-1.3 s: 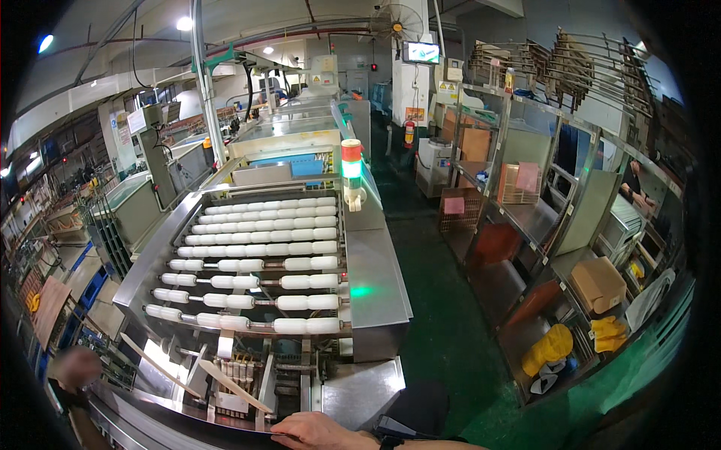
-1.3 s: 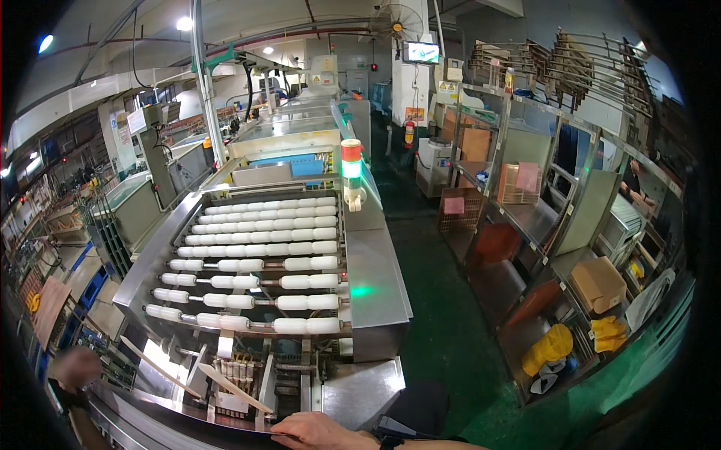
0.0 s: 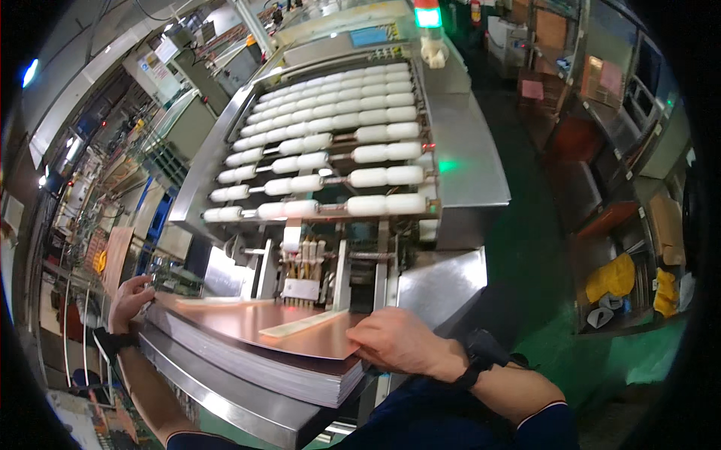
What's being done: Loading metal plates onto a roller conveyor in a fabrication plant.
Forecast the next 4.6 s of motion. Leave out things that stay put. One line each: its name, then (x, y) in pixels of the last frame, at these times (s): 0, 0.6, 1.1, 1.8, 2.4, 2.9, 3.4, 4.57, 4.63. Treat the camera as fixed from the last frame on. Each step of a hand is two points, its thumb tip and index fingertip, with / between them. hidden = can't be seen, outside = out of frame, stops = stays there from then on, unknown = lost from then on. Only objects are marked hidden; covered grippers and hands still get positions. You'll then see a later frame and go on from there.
copper plate with blue film: (254, 321) (236, 290) (322, 50) stops
copper plate with blue film: hidden hidden (248, 347) (232, 344) (226, 330) (226, 332) (230, 338) (227, 331) (227, 332)
left hand: (149, 295)/(147, 284) (140, 291)/(138, 284) (147, 302)/(143, 297) (149, 307)/(143, 293) (151, 310)/(150, 307) (155, 313)/(152, 308) (157, 311)/(150, 305) (152, 305)/(148, 303) (151, 305)/(147, 303)
right hand: (356, 350)/(354, 339) (356, 320)/(356, 308) (336, 388)/(334, 364) (333, 385)/(327, 370) (335, 355)/(331, 348) (335, 358)/(333, 349) (341, 369)/(339, 358) (340, 346)/(340, 338) (341, 347)/(340, 339)

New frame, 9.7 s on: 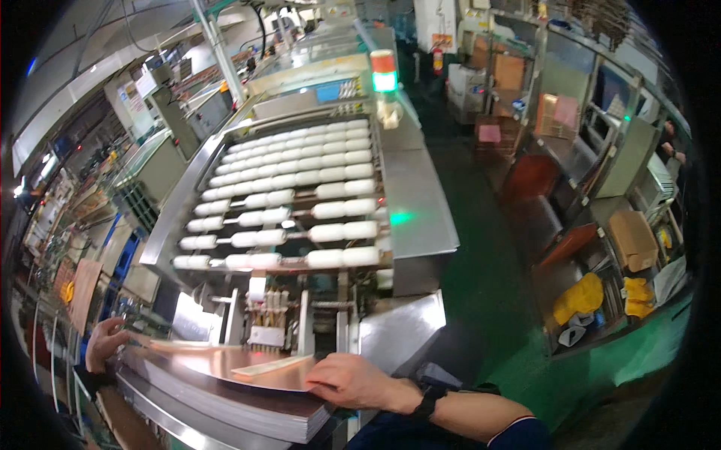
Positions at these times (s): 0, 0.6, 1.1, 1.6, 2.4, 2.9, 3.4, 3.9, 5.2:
copper plate with blue film: (220, 362) (244, 295) (316, 66) stops
copper plate with blue film: hidden (227, 382) (227, 382) (198, 367) stops
left hand: (125, 337)/(122, 325) (122, 339)/(116, 333) (125, 343)/(118, 334) (127, 343)/(121, 331) (132, 345)/(125, 335) (127, 342)/(121, 340) (126, 343)/(120, 338) (126, 344)/(119, 334) (125, 346)/(119, 340)
right hand: (310, 388)/(309, 382) (317, 337)/(321, 320) (296, 426)/(296, 418) (298, 386)/(295, 381) (311, 403)/(304, 386) (308, 386)/(304, 377) (306, 389)/(303, 380) stops

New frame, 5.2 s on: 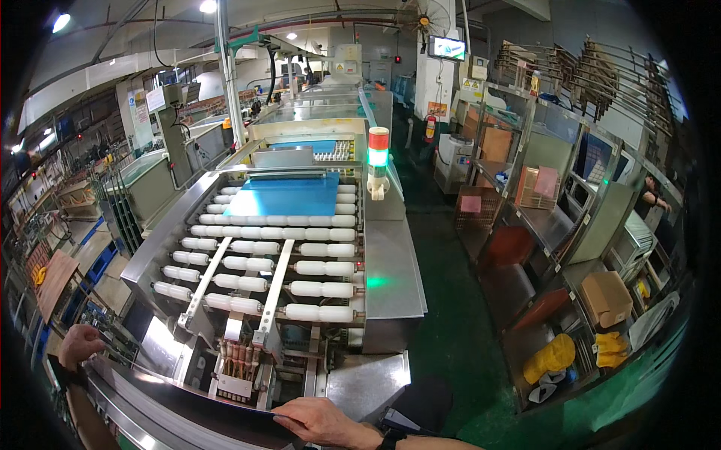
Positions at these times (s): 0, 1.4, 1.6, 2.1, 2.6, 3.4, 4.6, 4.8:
copper plate with blue film: (180, 387) (178, 388) (178, 389) (179, 390) (178, 390) (184, 386) (209, 345) (226, 328)
right hand: (278, 420)/(280, 416) (277, 423)/(279, 418) (277, 424)/(278, 417) (278, 424)/(280, 419) (277, 425)/(279, 419) (278, 425)/(278, 421) (287, 376)/(289, 372) (297, 373)/(302, 358)

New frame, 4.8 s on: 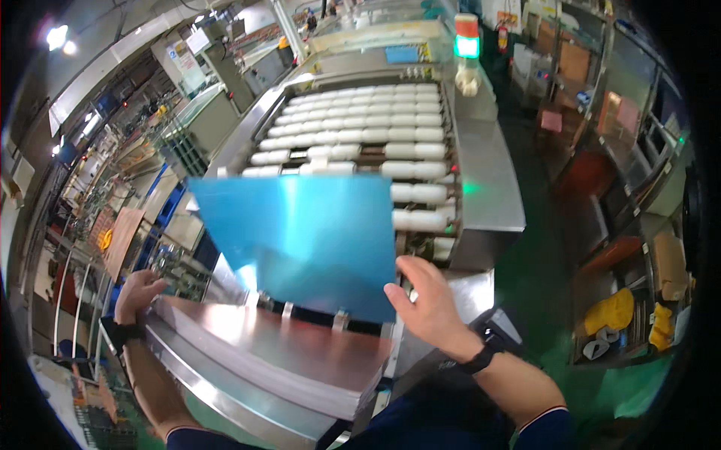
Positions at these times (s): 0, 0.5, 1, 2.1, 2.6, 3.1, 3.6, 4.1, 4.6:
copper plate with blue film: (304, 242) (389, 61) stops
copper plate with blue film: (270, 337) (270, 337) (245, 320) (252, 318) (257, 313) (253, 315) stops
right hand: (386, 293)/(392, 274) (350, 392)/(343, 382) (356, 354)/(352, 348) (360, 353)/(359, 343) (358, 346)/(359, 337) stops

